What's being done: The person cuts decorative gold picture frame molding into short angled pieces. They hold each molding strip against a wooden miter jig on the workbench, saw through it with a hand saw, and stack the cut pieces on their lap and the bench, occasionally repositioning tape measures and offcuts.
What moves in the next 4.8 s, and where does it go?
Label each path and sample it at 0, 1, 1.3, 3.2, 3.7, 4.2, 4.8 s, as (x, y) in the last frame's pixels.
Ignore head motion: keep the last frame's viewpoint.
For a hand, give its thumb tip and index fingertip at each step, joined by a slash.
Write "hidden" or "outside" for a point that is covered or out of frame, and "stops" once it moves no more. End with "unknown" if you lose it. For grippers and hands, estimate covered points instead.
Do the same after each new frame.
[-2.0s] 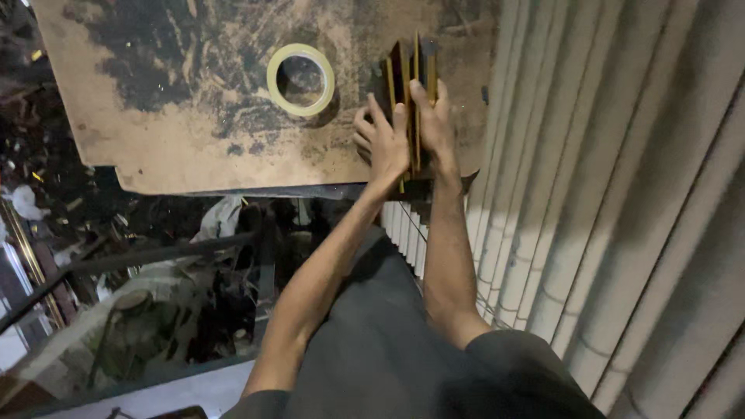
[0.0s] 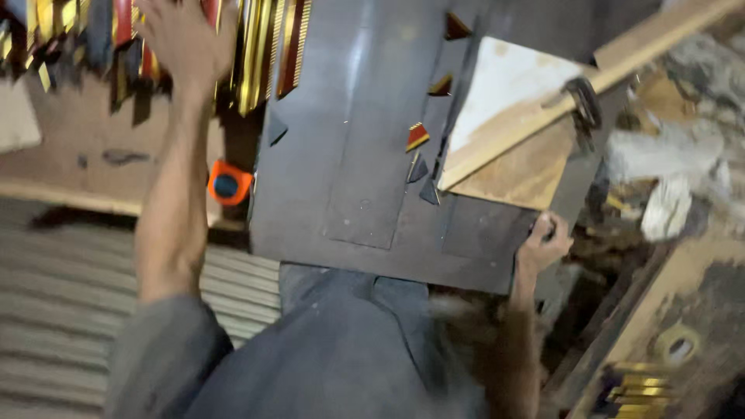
red and gold molding strip 1: hidden (413, 94) hidden (361, 152) (397, 141) (358, 164) (479, 188)
left hand: (232, 7)/outside (401, 74)/(410, 65) (370, 60)/(382, 54) (333, 153)/(341, 158) (392, 75)/(387, 62) (342, 195)/(329, 186) (434, 214)/(427, 209)
right hand: (545, 209)/(547, 208) (544, 210)/(538, 211) (543, 211)/(539, 211) (541, 225)/(539, 219) (506, 149)/(506, 127) (497, 197)/(506, 185) (498, 218)/(500, 204)

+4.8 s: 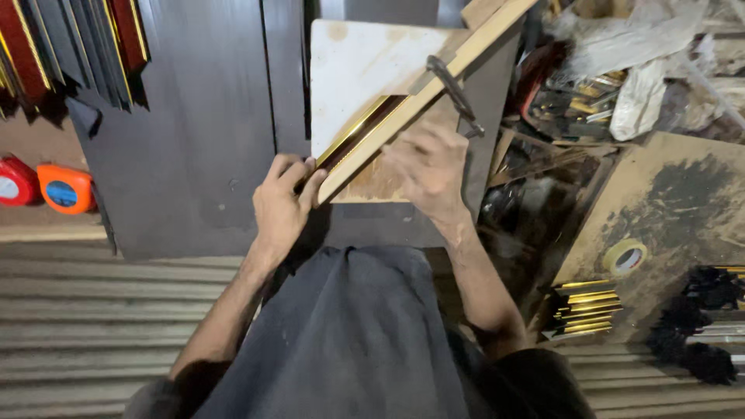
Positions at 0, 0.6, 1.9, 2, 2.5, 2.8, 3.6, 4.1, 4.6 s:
red and gold molding strip 1: (359, 132) (355, 110) (336, 245) stops
red and gold molding strip 2: hidden hidden outside (327, 41) (322, 206) (336, 234) stops
red and gold molding strip 3: hidden hidden hidden hidden (107, 53) (322, 169) (360, 1) (317, 208) (338, 226)
red and gold molding strip 4: hidden hidden hidden hidden hidden hidden hidden (93, 70) (365, 113)
left hand: (318, 172)/(311, 166) (148, 38)/(79, 11) (199, 55)/(145, 24) (189, 46)/(110, 4) (73, 46)/(17, 33) (305, 194)/(301, 189) (178, 105)/(119, 79) (130, 131)/(119, 114) (326, 144)/(319, 142)
right hand: (393, 162)/(386, 147) (366, 105)/(370, 99) (379, 24)/(368, 7) (376, 50)/(371, 39) (364, 172)/(337, 173) (339, 161)/(337, 152) (369, 29)/(372, 32) (359, 189)/(340, 179) (373, 165)/(362, 145)

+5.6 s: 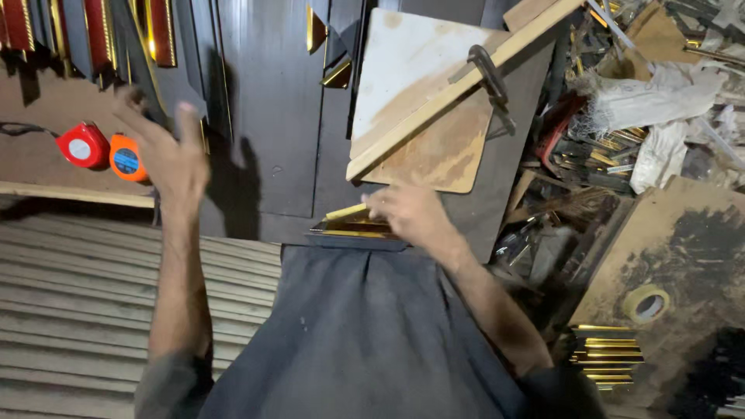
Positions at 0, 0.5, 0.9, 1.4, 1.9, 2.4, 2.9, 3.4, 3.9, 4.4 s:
red and gold molding strip 4: (352, 212) (370, 207) stops
red and gold molding strip 5: (140, 61) (367, 138) (397, 114) (383, 130) hidden hidden hidden hidden hidden hidden
red and gold molding strip 6: hidden (202, 41) (202, 41) (210, 53) (369, 143) (365, 141) (397, 118) (389, 117) hidden hidden
red and gold molding strip 7: hidden (225, 58) (225, 58) (225, 58) (225, 58) (225, 58) (225, 58) (225, 29) (293, 119) (401, 117)
left hand: (187, 107)/(149, 89) (335, 163)/(330, 148) (357, 141)/(351, 136) (211, 74)/(190, 68) (319, 181)/(319, 157) (331, 169)/(325, 158) (350, 156)/(344, 148) (235, 69)/(207, 46) (277, 162)/(268, 137) (362, 153)/(359, 146)
right hand: (387, 205)/(368, 187) (387, 174)/(378, 155) (403, 134)/(389, 111) (412, 131)/(391, 109) (361, 181)/(350, 167) (376, 142)/(374, 120) (385, 158)/(384, 118) (411, 129)/(391, 102) (379, 210)/(371, 201) (404, 159)/(386, 136)

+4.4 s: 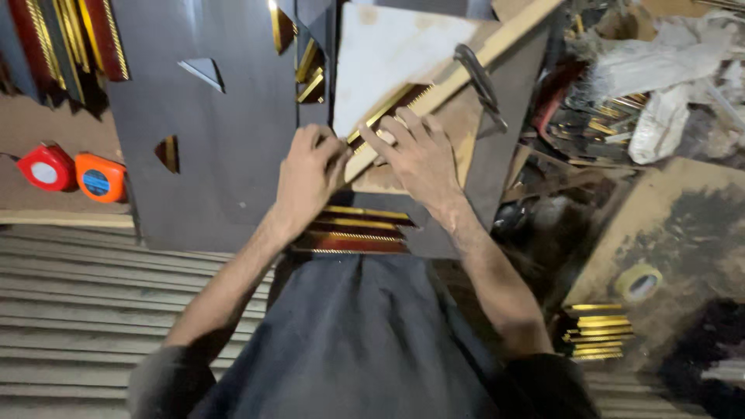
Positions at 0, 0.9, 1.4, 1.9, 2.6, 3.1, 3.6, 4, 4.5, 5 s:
red and gold molding strip 7: (384, 114) (361, 122) hidden hidden hidden hidden hidden hidden hidden hidden
red and gold molding strip 8: hidden hidden hidden hidden (352, 164) (380, 127) (380, 79) (366, 158) hidden hidden
red and gold molding strip 9: hidden hidden (70, 12) (70, 12) (70, 12) (70, 12) (70, 12) outside (283, 139) (380, 124)
left hand: (345, 154)/(342, 146) (135, 18)/outside outside unknown
right hand: (390, 157)/(369, 134) (386, 129)/(365, 87) (357, 163)/(344, 136) (348, 176)/(339, 158) (388, 156)/(391, 142) (387, 169)/(382, 137) (388, 91)/(358, 73) (387, 147)/(376, 136) (384, 168)/(381, 156) (402, 163)/(399, 152)

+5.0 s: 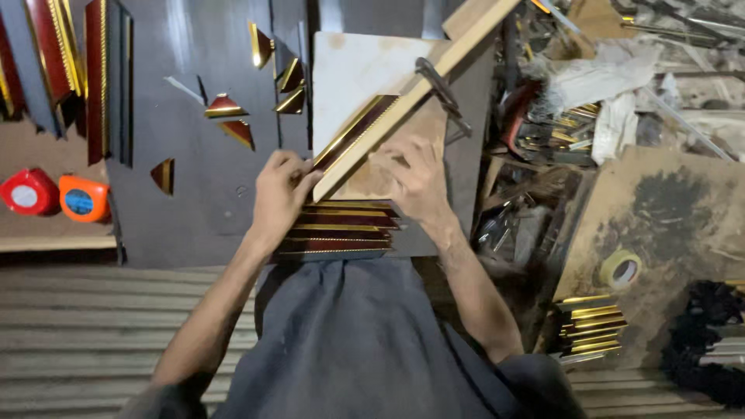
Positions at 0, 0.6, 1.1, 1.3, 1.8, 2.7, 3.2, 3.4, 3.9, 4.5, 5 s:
red and gold molding strip 9: (353, 134) (342, 76) (311, 211) (332, 233) (332, 233) (332, 233) (332, 233) (332, 233) (332, 233) hidden hidden
red and gold molding strip 10: (120, 84) (120, 84) (127, 67) (274, 146) (346, 141) (333, 171) hidden hidden hidden hidden hidden
red and gold molding strip 11: (97, 81) (97, 81) (97, 81) (97, 81) (97, 81) (90, 76) (325, 154) (347, 134) (329, 38) hidden hidden
stack of red and gold molding pieces: hidden hidden hidden hidden hidden (337, 228) (337, 228) (337, 228) (337, 228) (356, 234) (339, 218)
left hand: (311, 175)/(304, 166) (152, 114)/(82, 76) (92, 124)/(87, 122) (238, 183)/(236, 156) (311, 172)/(305, 161) (76, 122)/(64, 106) (284, 195)/(278, 178) (309, 170)/(303, 160) (176, 153)/(176, 154) (342, 252)/(347, 189) (320, 241)/(319, 196)
right hand: (377, 170)/(373, 159) (358, 81)/(338, 58) (355, 194)/(329, 191) (337, 196)/(330, 168) (343, 174)/(339, 132) (351, 174)/(344, 156) (376, 183)/(371, 172) (390, 170)/(379, 158) (367, 31)/(350, 15) (347, 213)/(343, 203) (342, 259)/(360, 237)

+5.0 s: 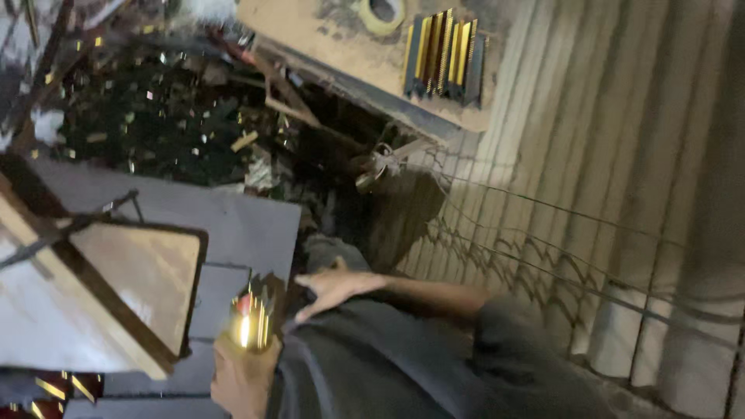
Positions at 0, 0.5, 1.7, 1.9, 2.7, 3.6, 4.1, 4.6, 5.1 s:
stack of red and gold molding pieces: (253, 317) (255, 332) (208, 291) (219, 305) (399, 56) (474, 76) (443, 72) hidden hidden
left hand: (275, 337)/(225, 333) (273, 331)/(253, 305) (243, 320)/(164, 329) (259, 330)/(181, 332) (252, 250)/(209, 255) (242, 227)/(230, 235) (241, 234)/(226, 233) (248, 240)/(233, 235) (181, 392)/(167, 396)
right hand: (296, 320)/(295, 282) (267, 358)/(261, 306) (210, 329)/(194, 310) (227, 331)/(200, 311) (386, 53)/(410, 49) (460, 53)/(501, 64) (464, 39)/(476, 55) outside (227, 207)/(220, 208)

